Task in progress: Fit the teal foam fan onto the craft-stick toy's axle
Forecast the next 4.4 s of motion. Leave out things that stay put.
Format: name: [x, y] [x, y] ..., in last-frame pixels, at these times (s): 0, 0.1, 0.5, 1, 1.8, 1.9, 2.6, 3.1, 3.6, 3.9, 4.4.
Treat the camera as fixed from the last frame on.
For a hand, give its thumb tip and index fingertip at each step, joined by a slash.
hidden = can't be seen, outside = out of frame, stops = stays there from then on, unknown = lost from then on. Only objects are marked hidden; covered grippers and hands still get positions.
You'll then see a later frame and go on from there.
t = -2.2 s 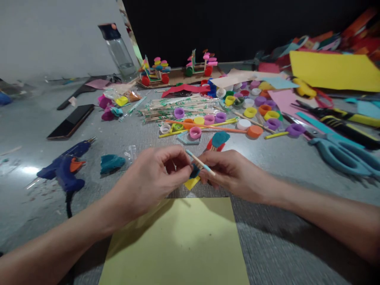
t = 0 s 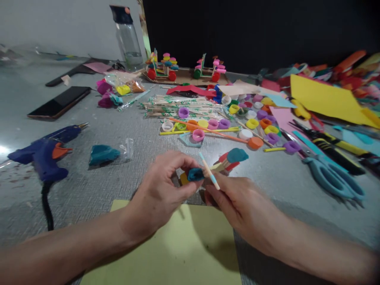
craft-stick toy scooter with teal pieces and bottle-cap wheels: [209, 170] [209, 170] [208, 171] [219, 206] [212, 208] [212, 207] [213, 207] [210, 205] [211, 203] stops
left hand: [199, 179]/[200, 174] [199, 178]/[200, 173] [204, 187]/[200, 177] [197, 196]/[211, 161] [209, 196]/[205, 175] [208, 194]/[203, 179] [207, 195]/[202, 178] [209, 188]/[202, 178] [207, 185]/[202, 169] [205, 185]/[196, 170] [206, 186]/[195, 170]
right hand: [211, 187]/[210, 201] [210, 187]/[210, 201] [215, 185]/[209, 189] [269, 168]/[255, 154] [208, 184]/[201, 184] [210, 183]/[201, 184] [207, 185]/[202, 185] [210, 183]/[198, 176] [196, 164]/[200, 168] [196, 168]/[205, 175] [197, 167]/[201, 178]

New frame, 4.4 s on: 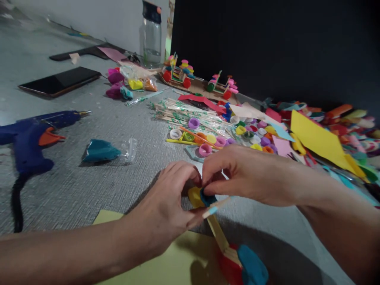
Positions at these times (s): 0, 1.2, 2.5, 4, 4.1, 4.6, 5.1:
craft-stick toy scooter with teal pieces and bottle-cap wheels: [218, 231] [215, 220] [214, 220] [203, 179] [202, 181] [214, 198] [213, 205]
left hand: [211, 209]/[202, 189] [191, 204]/[202, 187] [186, 184]/[198, 188] [189, 200]/[173, 186] [192, 211]/[171, 197] [199, 232]/[208, 199] [199, 213]/[221, 211]
right hand: [207, 188]/[210, 202] [217, 194]/[209, 191] [217, 191]/[210, 193] [275, 155]/[259, 153] [292, 159]/[274, 157] [260, 257]/[244, 249] [223, 233]/[220, 237]

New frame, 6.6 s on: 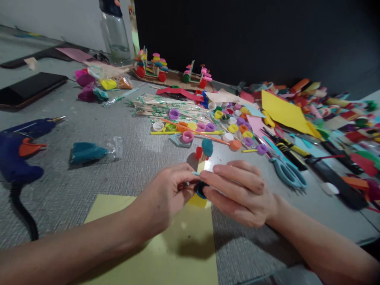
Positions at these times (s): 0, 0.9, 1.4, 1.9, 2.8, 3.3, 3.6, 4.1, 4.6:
left hand: [195, 186]/[202, 198] [192, 185]/[201, 189] [191, 183]/[200, 185] [192, 180]/[202, 179] [195, 182]/[210, 183] [187, 182]/[196, 178] [189, 189]/[192, 188] [194, 189]/[193, 190] [195, 188]/[193, 188]
right hand: [212, 196]/[208, 197] [208, 188]/[208, 195] [209, 191]/[205, 196] [218, 195]/[222, 195] [213, 184]/[216, 189] [219, 192]/[216, 189] [219, 192]/[214, 190] [217, 192]/[214, 190] [217, 189]/[215, 191]

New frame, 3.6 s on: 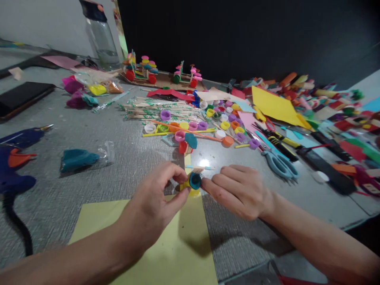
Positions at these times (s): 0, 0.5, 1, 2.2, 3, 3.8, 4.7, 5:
left hand: [182, 188]/[184, 186] [187, 188]/[185, 188] [188, 186]/[186, 187] [190, 173]/[198, 178] [193, 175]/[197, 179] [198, 179]/[198, 178] [182, 174]/[191, 172] [185, 189]/[191, 187]
right hand: [209, 189]/[205, 187] [208, 188]/[205, 187] [208, 186]/[206, 188] [201, 174]/[201, 177] [202, 175]/[200, 178] [201, 172]/[204, 181] [202, 181]/[201, 184] [200, 183]/[204, 186]

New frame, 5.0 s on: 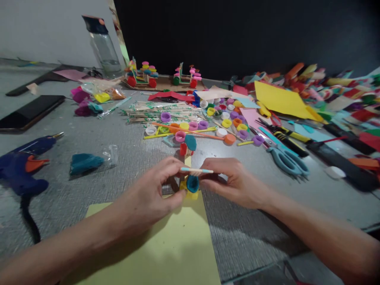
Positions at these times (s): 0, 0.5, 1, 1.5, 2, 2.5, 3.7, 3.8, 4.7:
left hand: [185, 189]/[191, 186] [193, 185]/[191, 186] [190, 188]/[192, 188] [193, 189]/[196, 185] [189, 190]/[195, 186] [189, 191]/[192, 176] [192, 183]/[199, 194] [192, 183]/[199, 194] [190, 185]/[199, 191]
right hand: [199, 182]/[204, 186] [198, 180]/[205, 186] [197, 186]/[204, 187] [197, 184]/[207, 186] [198, 184]/[204, 185] [199, 185]/[210, 183] [202, 200]/[208, 200] [202, 199]/[208, 200] [209, 200]/[207, 184]

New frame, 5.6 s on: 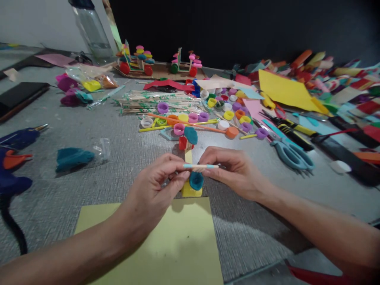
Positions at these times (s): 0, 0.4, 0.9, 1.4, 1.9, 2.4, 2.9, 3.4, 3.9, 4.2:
craft-stick toy scooter with teal pieces and bottle-cap wheels: [191, 164] [192, 164] [193, 165] [192, 165] [191, 168] [187, 173] [189, 172] [192, 169] [190, 168] [196, 177]
left hand: [187, 172]/[196, 181] [187, 175]/[198, 179] [188, 178]/[200, 177] [188, 177]/[201, 176] [179, 183]/[187, 175] [169, 182]/[182, 174] [181, 178]/[193, 176] [176, 170]/[189, 165] [172, 186]/[187, 171] [173, 181]/[181, 177]
right hand: [200, 169]/[199, 175] [203, 176]/[204, 177] [203, 178]/[202, 180] [202, 180]/[204, 181] [204, 175]/[196, 167] [195, 188]/[186, 184] [198, 182]/[190, 186] [211, 172]/[197, 178] [199, 170]/[207, 176] [205, 163]/[215, 176]

